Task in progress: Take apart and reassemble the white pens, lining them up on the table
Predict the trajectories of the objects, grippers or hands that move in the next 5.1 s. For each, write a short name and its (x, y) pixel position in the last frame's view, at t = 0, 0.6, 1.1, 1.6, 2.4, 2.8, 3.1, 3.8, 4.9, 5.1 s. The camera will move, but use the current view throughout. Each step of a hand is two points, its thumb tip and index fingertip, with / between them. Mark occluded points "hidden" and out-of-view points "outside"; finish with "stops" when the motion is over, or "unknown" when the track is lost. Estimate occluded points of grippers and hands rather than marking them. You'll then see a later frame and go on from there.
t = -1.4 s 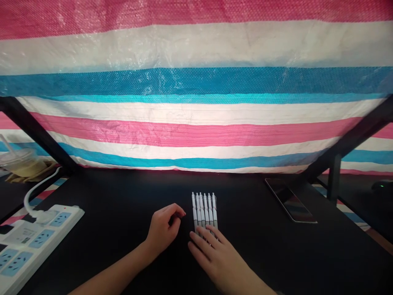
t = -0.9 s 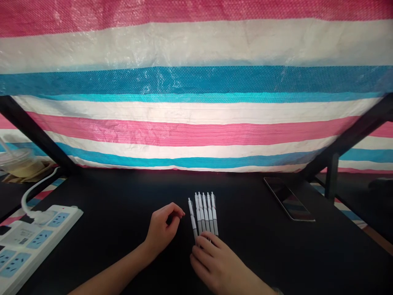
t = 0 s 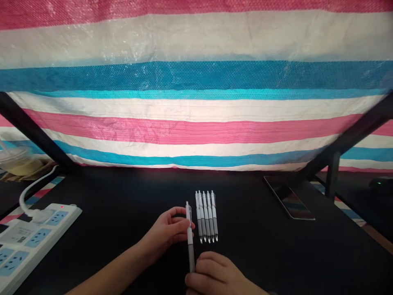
left hand: (191, 220)/(189, 213) (192, 222)/(192, 218) (192, 223)/(192, 217) (193, 227)/(193, 222) (193, 221)/(191, 219) (191, 219)/(190, 217) (191, 221)/(190, 218) (190, 218)/(188, 216) (180, 203)/(179, 202) (181, 203)/(179, 203)

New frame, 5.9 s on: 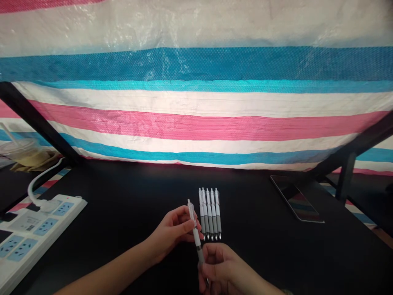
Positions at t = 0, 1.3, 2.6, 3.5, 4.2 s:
left hand: (198, 221)/(197, 220) (197, 218)/(196, 218) (198, 220)/(195, 219) (196, 216)/(192, 196) (195, 214)/(190, 198)
right hand: (199, 268)/(203, 266) (198, 252)/(193, 263) (196, 278)/(199, 264) (203, 272)/(187, 254) (204, 274)/(189, 255)

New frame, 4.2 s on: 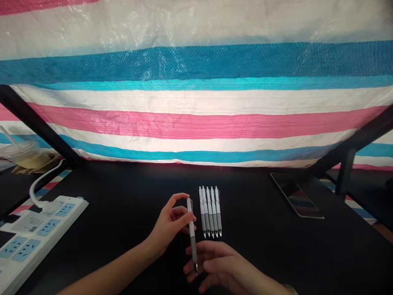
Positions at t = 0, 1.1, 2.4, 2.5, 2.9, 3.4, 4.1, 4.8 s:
white pen with gray grip: (192, 233) (191, 232) (196, 206) stops
white pen with gray grip: (202, 211) (202, 211) (203, 215) (203, 216) (217, 223) (192, 234) stops
left hand: (195, 212)/(190, 196) (193, 210)/(188, 196) (196, 221)/(194, 207) (199, 224)/(196, 211) (188, 209)/(188, 206) (191, 210)/(192, 211) (195, 215)/(193, 218) (192, 212)/(192, 214)
right hand: (205, 270)/(189, 252) (204, 271)/(190, 253) (204, 241)/(197, 242) (204, 242)/(198, 245) (228, 239)/(223, 234) (204, 286)/(184, 280) (197, 258)/(201, 279) (200, 255)/(196, 260)

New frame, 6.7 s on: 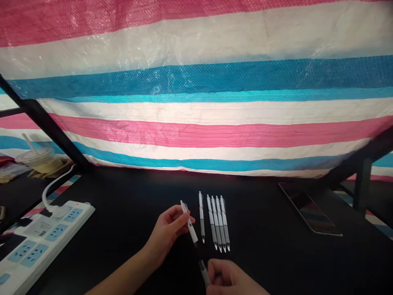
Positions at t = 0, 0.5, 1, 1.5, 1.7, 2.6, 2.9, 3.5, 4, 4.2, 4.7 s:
white pen with gray grip: (196, 246) (192, 242) (201, 252) (202, 249) (202, 250) (199, 244) (199, 243) (199, 243) (199, 244) (199, 243) (193, 240)
left hand: (190, 212)/(190, 215) (183, 204)/(183, 209) (198, 223)/(197, 227) (197, 222)/(196, 225) (198, 225)/(198, 229) (194, 221)/(198, 224) (193, 220)/(196, 224) (195, 222)/(198, 225) (195, 222)/(198, 225) (194, 220)/(197, 224) (193, 217)/(193, 207)
right hand: (202, 293)/(213, 287) outside/(213, 289) (202, 290)/(212, 282) (205, 277)/(214, 271) (204, 275)/(214, 272) (207, 258)/(204, 276) (202, 276)/(211, 273) (204, 267)/(204, 275) (206, 259)/(203, 280) (204, 260)/(202, 278) (214, 248)/(194, 269)

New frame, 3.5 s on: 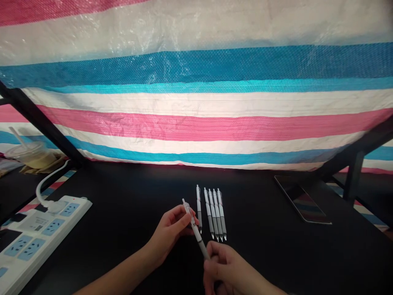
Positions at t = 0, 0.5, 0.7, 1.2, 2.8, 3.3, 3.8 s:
white pen with gray grip: (197, 234) (197, 235) (197, 233) (191, 230) (188, 227) (195, 207) (196, 206)
left hand: (192, 213)/(196, 216) (193, 213)/(196, 216) (192, 212)/(195, 215) (190, 209)/(191, 200) (186, 203)/(182, 194) (197, 193)/(195, 182) (192, 204)/(195, 193)
right hand: (202, 256)/(202, 263) (203, 248)/(200, 267) (202, 249)/(200, 266) (212, 238)/(192, 258) (208, 265)/(192, 261) unknown

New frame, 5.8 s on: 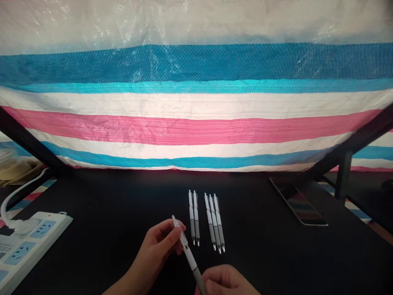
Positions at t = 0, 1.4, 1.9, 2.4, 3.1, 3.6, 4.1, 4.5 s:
white pen with gray grip: (190, 257) (188, 245) (188, 247) (188, 247) (186, 242) (183, 239) (189, 245) (189, 251)
left hand: (182, 226)/(186, 230) (179, 220)/(183, 223) (179, 219)/(182, 224) (178, 219)/(181, 223) (165, 206)/(171, 210) (162, 203)/(166, 206) (174, 214)/(177, 220) (180, 221)/(181, 231)

